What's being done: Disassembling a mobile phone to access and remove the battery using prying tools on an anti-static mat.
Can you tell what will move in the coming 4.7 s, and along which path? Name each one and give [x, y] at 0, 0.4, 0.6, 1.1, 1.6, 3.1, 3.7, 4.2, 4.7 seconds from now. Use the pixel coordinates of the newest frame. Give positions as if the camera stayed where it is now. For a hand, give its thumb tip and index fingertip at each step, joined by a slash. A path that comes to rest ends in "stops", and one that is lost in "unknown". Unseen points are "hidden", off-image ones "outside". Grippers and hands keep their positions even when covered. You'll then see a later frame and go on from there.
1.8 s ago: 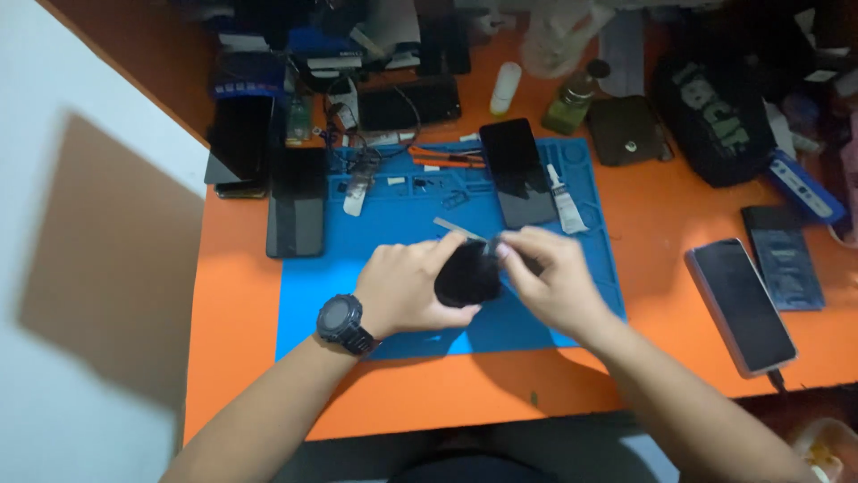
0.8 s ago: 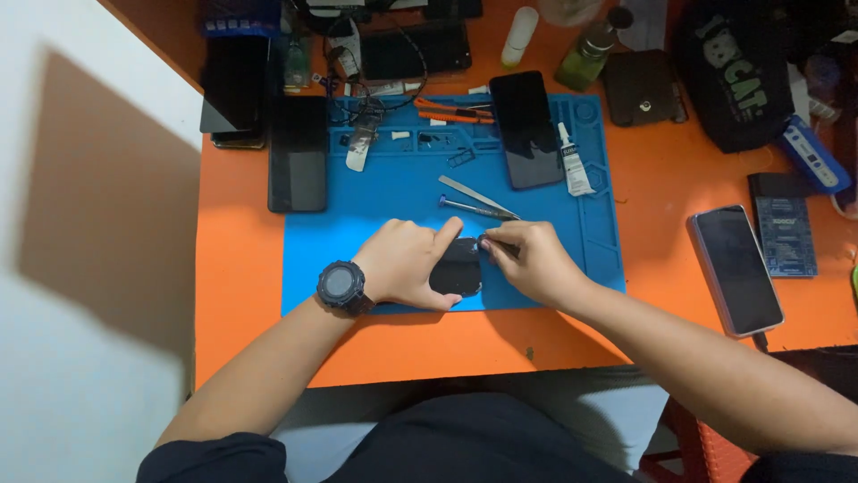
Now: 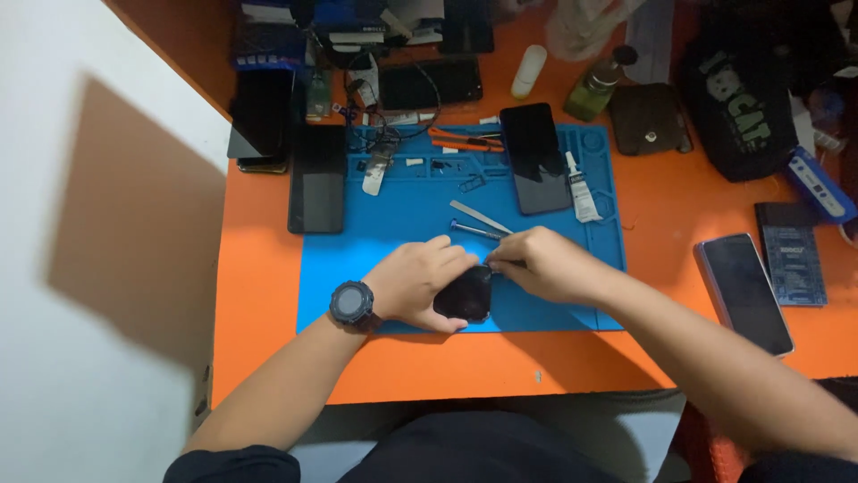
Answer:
black smartphone: [456, 294] [456, 296] [458, 294] [454, 270] [448, 250] [429, 237] [421, 250] [415, 241] [436, 247]
flat metal prying blade: [504, 266] [486, 256] [495, 260] [518, 268] [512, 275] [472, 228] [484, 227] [492, 228] [492, 228]
left hand: [461, 325]/[477, 265] [458, 327]/[475, 265] [459, 327]/[473, 264] [451, 255]/[410, 220] [447, 231]/[410, 189] [469, 253]/[416, 187] [448, 268]/[426, 185] [443, 260]/[412, 170] [457, 274]/[436, 185]
right hand: [496, 261]/[486, 259] [479, 258]/[467, 261] [477, 256]/[466, 259] [506, 265]/[496, 263] [499, 265]/[488, 264] [455, 216]/[449, 216] [483, 220]/[471, 230] [475, 222]/[465, 222] [475, 221]/[471, 219]

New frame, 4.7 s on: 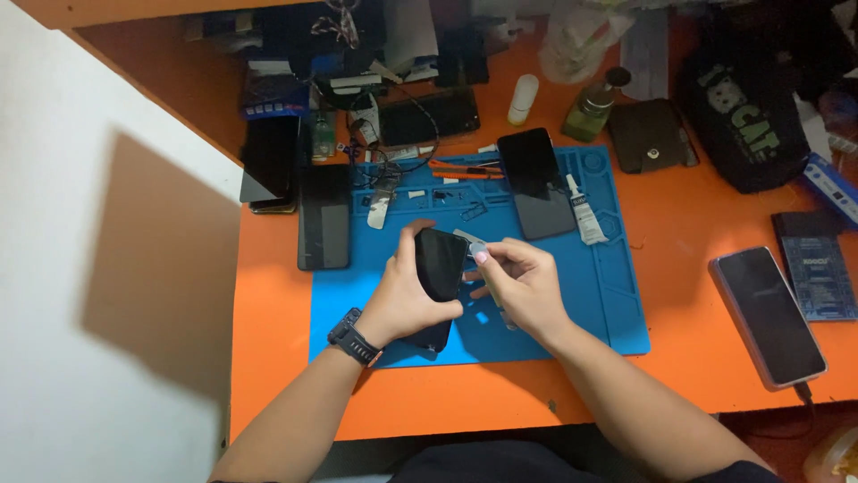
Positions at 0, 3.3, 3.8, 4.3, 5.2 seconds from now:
black smartphone: [437, 284] [432, 283] [432, 283] [428, 284] [421, 246]
left hand: [458, 311]/[435, 223] [452, 307]/[428, 230] [452, 307]/[428, 230] [451, 305]/[425, 224] [423, 226]/[424, 180]

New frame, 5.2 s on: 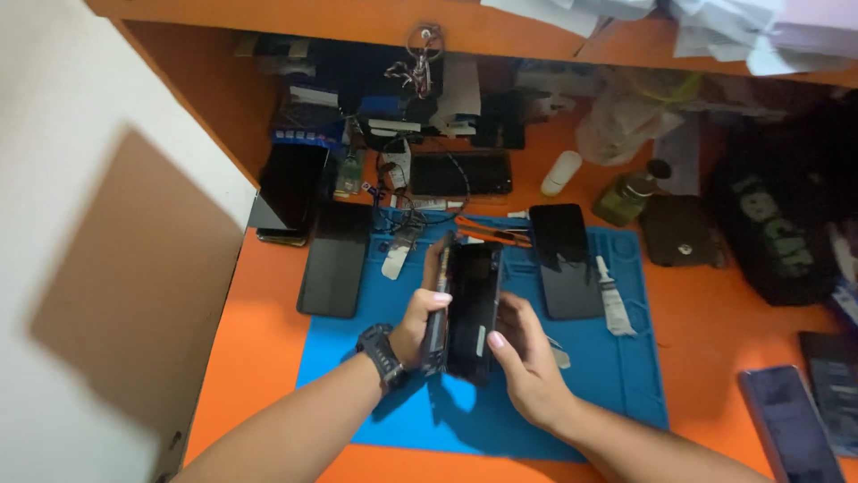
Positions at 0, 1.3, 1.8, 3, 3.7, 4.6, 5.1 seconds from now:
black smartphone: [438, 309] [445, 278] [452, 280] [458, 283] [460, 341] [444, 331] [441, 332]
black phone back cover: [475, 311] [564, 252] [536, 245] [545, 256] stops
flat metal prying blade: [558, 356] [558, 356] [558, 356] hidden hidden [520, 353] [517, 339]
left hand: [445, 287]/[451, 237] [404, 241]/[457, 239] [416, 241]/[471, 244] [422, 283]/[453, 245] [450, 372]/[469, 305] [458, 375]/[452, 303] [457, 375]/[453, 305]
right hand: [492, 332]/[485, 292] [561, 277]/[585, 246] [559, 252]/[544, 238] [474, 358]/[510, 267] [494, 401]/[492, 308] [517, 350]/[518, 335] [501, 332]/[505, 322]

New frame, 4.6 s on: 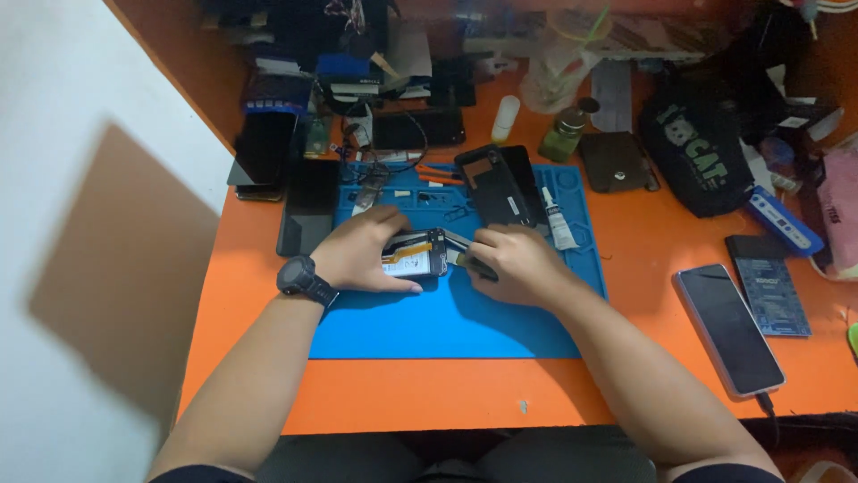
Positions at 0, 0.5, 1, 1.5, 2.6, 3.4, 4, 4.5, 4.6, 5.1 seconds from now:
black smartphone: [405, 255] [403, 255] [411, 279] [419, 294] [421, 302] [429, 305] stops
flat metal prying blade: [472, 264] [469, 253] [467, 249] [465, 257] hidden [458, 248] stops
blue-capped precision screwdriver: [457, 247] hidden hidden hidden [477, 258] [491, 254] [482, 264] [477, 262] [472, 265] [467, 268]
left hand: [419, 288]/[412, 232] [418, 288]/[413, 234] [423, 311]/[426, 254] [421, 335]/[434, 269] [427, 332]/[438, 265] [437, 336]/[444, 277] [438, 332]/[442, 275] stops
right hand: [474, 271]/[473, 258] [458, 256]/[461, 246] [460, 254]/[464, 242] [459, 255]/[453, 245] [480, 271]/[483, 258] [486, 232]/[499, 229] [468, 252]/[480, 247] [463, 258]/[470, 250] [460, 265]/[463, 253] [454, 270]/[454, 252]

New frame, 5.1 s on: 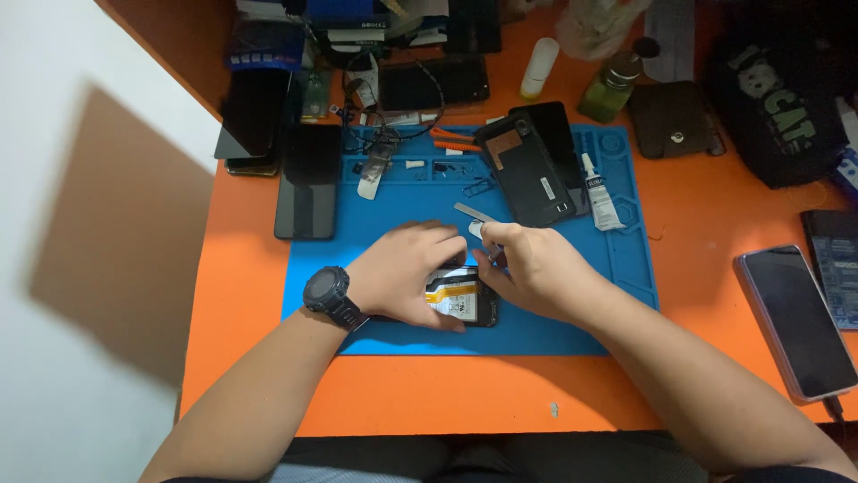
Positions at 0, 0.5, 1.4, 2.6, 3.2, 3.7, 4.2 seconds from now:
right hand: [477, 256]/[478, 236] [484, 259]/[489, 245] [484, 253]/[495, 232] [494, 254]/[496, 235] [490, 256]/[496, 243] [494, 255]/[503, 238] [496, 258]/[503, 239]

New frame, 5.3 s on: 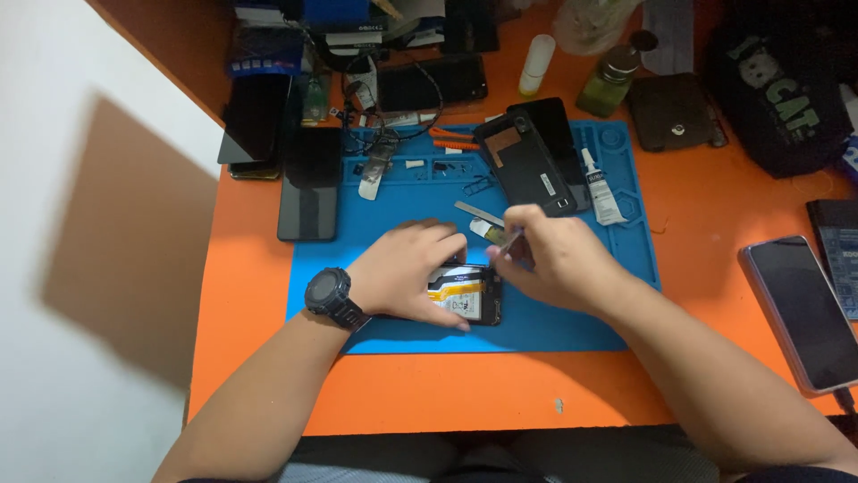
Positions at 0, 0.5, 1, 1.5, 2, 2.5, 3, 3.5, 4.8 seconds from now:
blue-capped precision screwdriver: [508, 246] [520, 232] [519, 231] [521, 227] [520, 225] [511, 235] [526, 238] [525, 240] [511, 256]
left hand: [465, 326]/[465, 261] [473, 283]/[464, 257] [474, 266]/[468, 263] [472, 263]/[466, 260] [478, 271]/[473, 253] [479, 261]/[462, 259] [476, 337]/[480, 264] [476, 331]/[486, 266] [481, 330]/[473, 275]
right hand: [500, 250]/[509, 232] [508, 242]/[520, 219] [504, 236]/[522, 216] [506, 232]/[531, 209] [504, 230]/[532, 208] [495, 239]/[511, 222] [509, 239]/[518, 235] [509, 235]/[524, 237] [495, 258]/[507, 259]

